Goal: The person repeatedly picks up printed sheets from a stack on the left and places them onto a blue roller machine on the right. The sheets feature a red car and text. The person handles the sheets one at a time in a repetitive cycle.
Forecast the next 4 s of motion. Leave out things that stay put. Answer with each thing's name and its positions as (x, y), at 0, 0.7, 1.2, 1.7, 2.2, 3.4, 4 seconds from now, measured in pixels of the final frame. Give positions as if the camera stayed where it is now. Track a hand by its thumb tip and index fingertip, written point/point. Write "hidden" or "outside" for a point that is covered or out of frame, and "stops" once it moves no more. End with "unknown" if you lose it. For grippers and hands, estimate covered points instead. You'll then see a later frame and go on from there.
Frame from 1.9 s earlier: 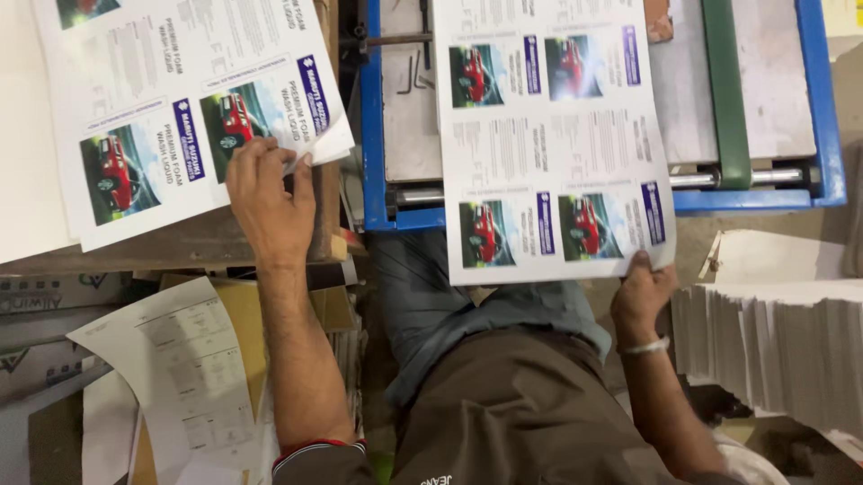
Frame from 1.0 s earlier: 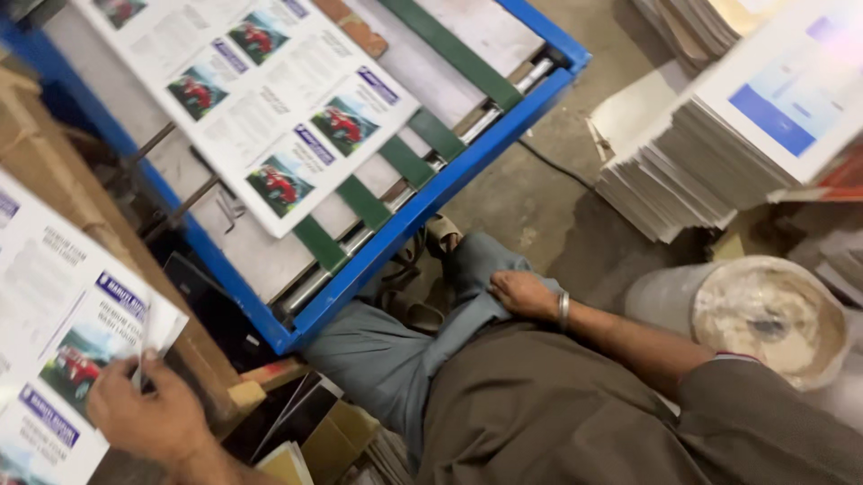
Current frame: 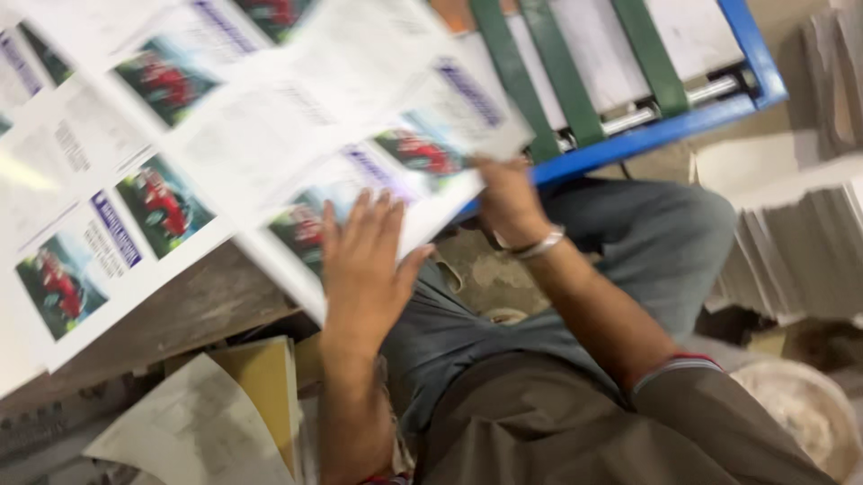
printed red car label sheet: (297, 115) (419, 58) (374, 32) (374, 32) hidden hidden hidden
printed red car label sheet: (88, 202) (55, 174) (77, 202) (393, 110) (480, 85) (434, 23) hidden
printed red car label sheet: hidden hidden hidden (82, 232) (67, 203) (217, 152) (462, 48)
printed red car label sheet: hidden hidden hidden hidden hidden outside (65, 202)
left hand: (420, 248)/(390, 203) (215, 249)/(206, 246) (202, 237)/(190, 230) (286, 246)/(251, 221) (194, 248)/(187, 256) (372, 235)/(363, 197) (214, 257)/(207, 249)
right hand: (472, 173)/(463, 151) (548, 119)/(552, 99) (491, 115)/(479, 109) (517, 120)/(515, 101) (598, 169)/(602, 149) (405, 199)/(389, 171) (566, 115)/(570, 99)

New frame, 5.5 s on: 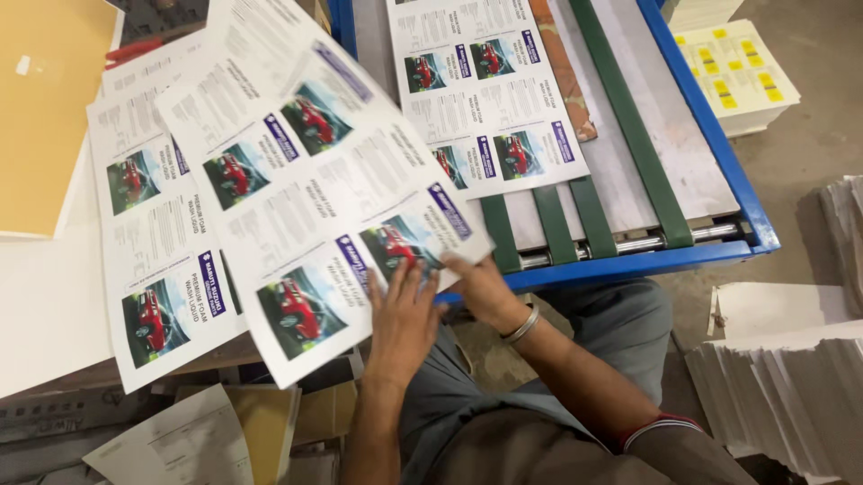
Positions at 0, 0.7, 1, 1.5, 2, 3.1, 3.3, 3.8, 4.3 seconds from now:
printed red car label sheet: (317, 182) (502, 157) (500, 178) (499, 149) (496, 137) hidden hidden hidden hidden
printed red car label sheet: (155, 236) (191, 211) (181, 213) (194, 231) (284, 243) (477, 196) (481, 184) (449, 157) (449, 157)
printed red car label sheet: hidden hidden hidden hidden (145, 261) (196, 211) (203, 205) (201, 204) (424, 181)
left hand: (430, 300)/(421, 273) (293, 293)/(283, 278) (285, 293)/(278, 278) (283, 289)/(274, 272) (448, 301)/(434, 259) (293, 265)/(280, 266) (299, 263)/(284, 263) (269, 259)/(271, 253) (351, 290)/(328, 258)
right hand: (451, 261)/(444, 244) (600, 250)/(604, 238) (599, 290)/(600, 277) (584, 234)/(582, 231) (464, 260)/(458, 240) (605, 301)/(606, 284) (601, 275)/(601, 264) (529, 268)/(519, 258) (545, 229)/(543, 210)

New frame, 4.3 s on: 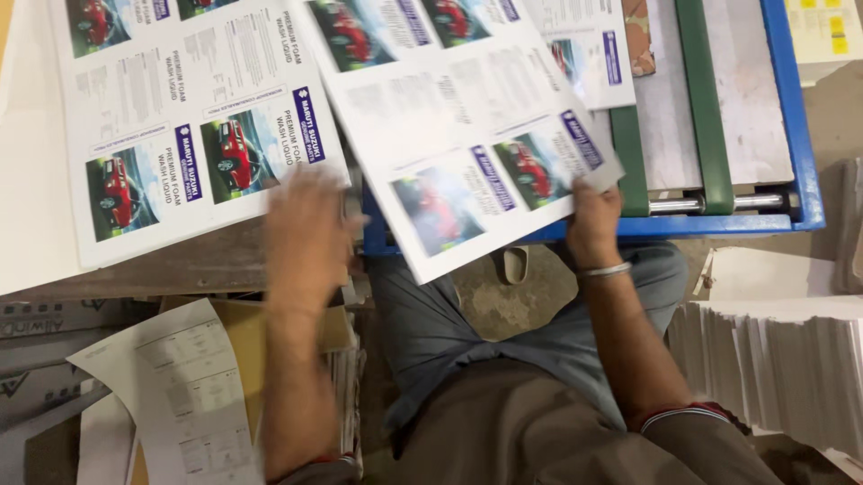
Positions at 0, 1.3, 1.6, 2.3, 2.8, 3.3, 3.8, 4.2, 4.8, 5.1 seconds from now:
printed red car label sheet: (452, 108) (538, 98) (536, 77) hidden hidden hidden hidden hidden hidden hidden
printed red car label sheet: (189, 101) (196, 96) (199, 103) (522, 81) (546, 113) (541, 100) (537, 41) (537, 41) hidden hidden
printed red car label sheet: hidden hidden hidden (169, 121) (197, 101) (202, 98) (207, 99) (404, 111) (546, 109) (537, 131)
left hand: (366, 220)/(342, 182) (295, 184)/(288, 165) (293, 181)/(290, 163) (499, 365)/(521, 342) (310, 188)/(311, 174) (287, 202)/(290, 180) (291, 182)/(295, 166) (422, 226)/(393, 177) (271, 157)/(261, 168) (285, 167)/(271, 171)
right hand: (574, 179)/(575, 158) (614, 207)/(607, 201) (542, 223)/(531, 208) (629, 175)/(640, 163) (642, 240)/(643, 227) (630, 207)/(632, 195) (532, 209)/(519, 194) (548, 177)/(551, 153) (645, 215)/(646, 202) (633, 246)/(633, 236)

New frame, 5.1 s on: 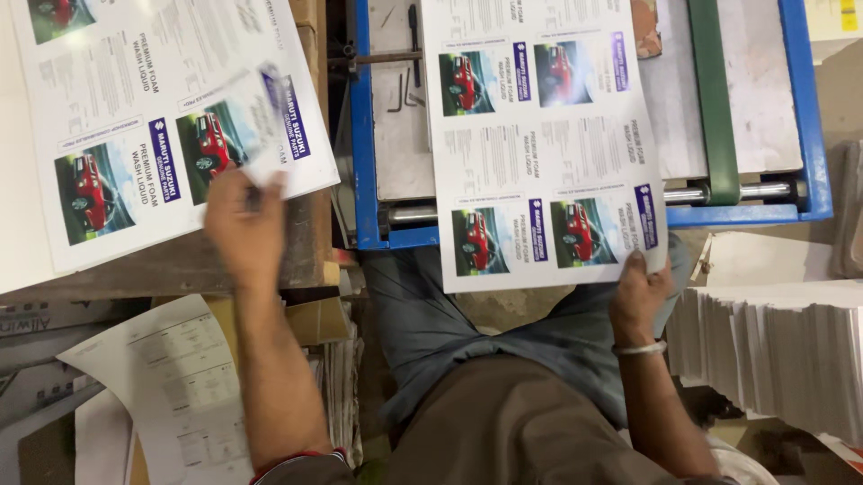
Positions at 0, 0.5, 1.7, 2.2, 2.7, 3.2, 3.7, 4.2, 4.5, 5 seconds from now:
printed red car label sheet: (542, 135) (535, 84) (435, 11) hidden hidden hidden hidden hidden hidden hidden
printed red car label sheet: (155, 108) (174, 103) (571, 105) (535, 119) (528, 57) (528, 57) (528, 57) hidden hidden hidden
printed red car label sheet: hidden hidden (147, 104) (168, 92) (192, 47) (370, 43) (550, 83) (535, 127) (534, 97) (529, 53)
printed red car label sheet: hidden hidden hidden hidden hidden (199, 82) (186, 67) (158, 86) (164, 91) (225, 131)
left hand: (277, 176)/(263, 181) (284, 183)/(270, 163) (257, 165)/(241, 169) (297, 177)/(278, 172) (245, 179)/(238, 188) (468, 246)/(458, 204) (266, 177)/(249, 185) (285, 183)/(268, 182) (297, 182)/(280, 172) (344, 174)/(346, 163)
right hand: (638, 250)/(638, 240) (625, 188)/(615, 183) (647, 222)/(648, 210) (623, 243)/(622, 231) (619, 205)/(611, 195) (515, 178)/(508, 170) (635, 178)/(635, 183) (629, 243)/(629, 232) (620, 201)/(621, 190) (538, 202)/(525, 182)

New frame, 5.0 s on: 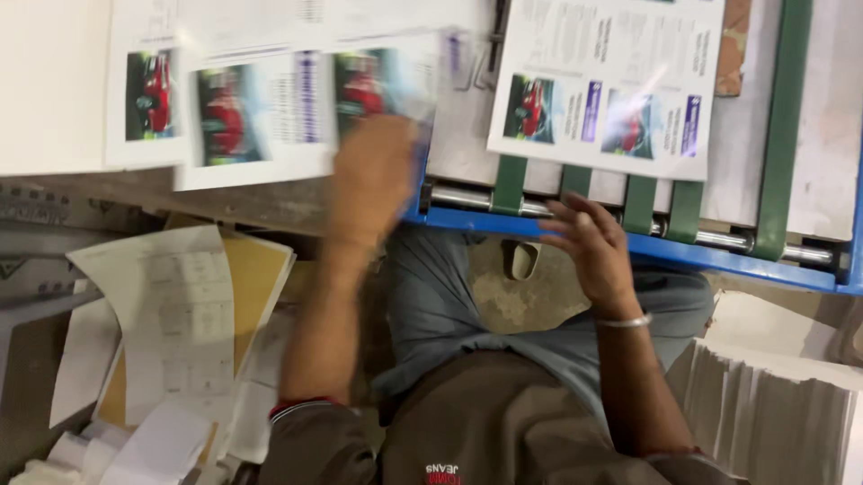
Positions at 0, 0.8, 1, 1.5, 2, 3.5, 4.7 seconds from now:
printed red car label sheet: (310, 81) (610, 124) (599, 155) (602, 131) (607, 80) hidden hidden
printed red car label sheet: (142, 81) (252, 59) (226, 47) (264, 33) (245, 59) (597, 140) (692, 62)
printed red car label sheet: hidden hidden hidden hidden hidden (290, 22) (586, 81)
left hand: (407, 150)/(412, 139) (350, 127)/(333, 130) (323, 126)/(298, 130) (359, 147)/(344, 135) (323, 114)/(321, 104) (365, 136)/(352, 122) (393, 164)/(385, 131)
right hand: (581, 220)/(570, 198) (669, 258)/(686, 243) (660, 299)/(671, 285) (660, 259)/(667, 250) (620, 223)/(606, 211) (654, 269)/(656, 257) (645, 196)/(655, 178)

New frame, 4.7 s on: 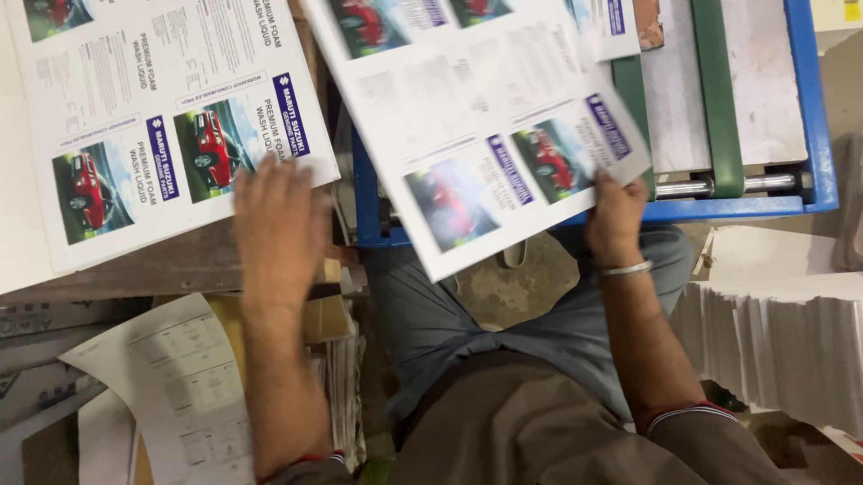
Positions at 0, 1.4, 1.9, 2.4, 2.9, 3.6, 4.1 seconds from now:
printed red car label sheet: (472, 101) (494, 82) (494, 82) hidden hidden hidden hidden
printed red car label sheet: (169, 101) (140, 145) (393, 131) (556, 89) (544, 125) (533, 64) (533, 64)
printed red car label sheet: hidden hidden (122, 154) (165, 117) (138, 108) (156, 119) (475, 85)
left hand: (333, 199)/(318, 168) (246, 150)/(246, 138) (412, 221)/(393, 175) (290, 161)/(281, 157) (241, 162)/(221, 164) (238, 150)/(239, 147) (380, 197)/(358, 158)
right hand: (599, 168)/(604, 148) (576, 208)/(566, 195) (546, 167)/(546, 143) (656, 191)/(662, 172) (642, 241)/(643, 227) (585, 172)/(578, 163) (563, 155)/(573, 135)

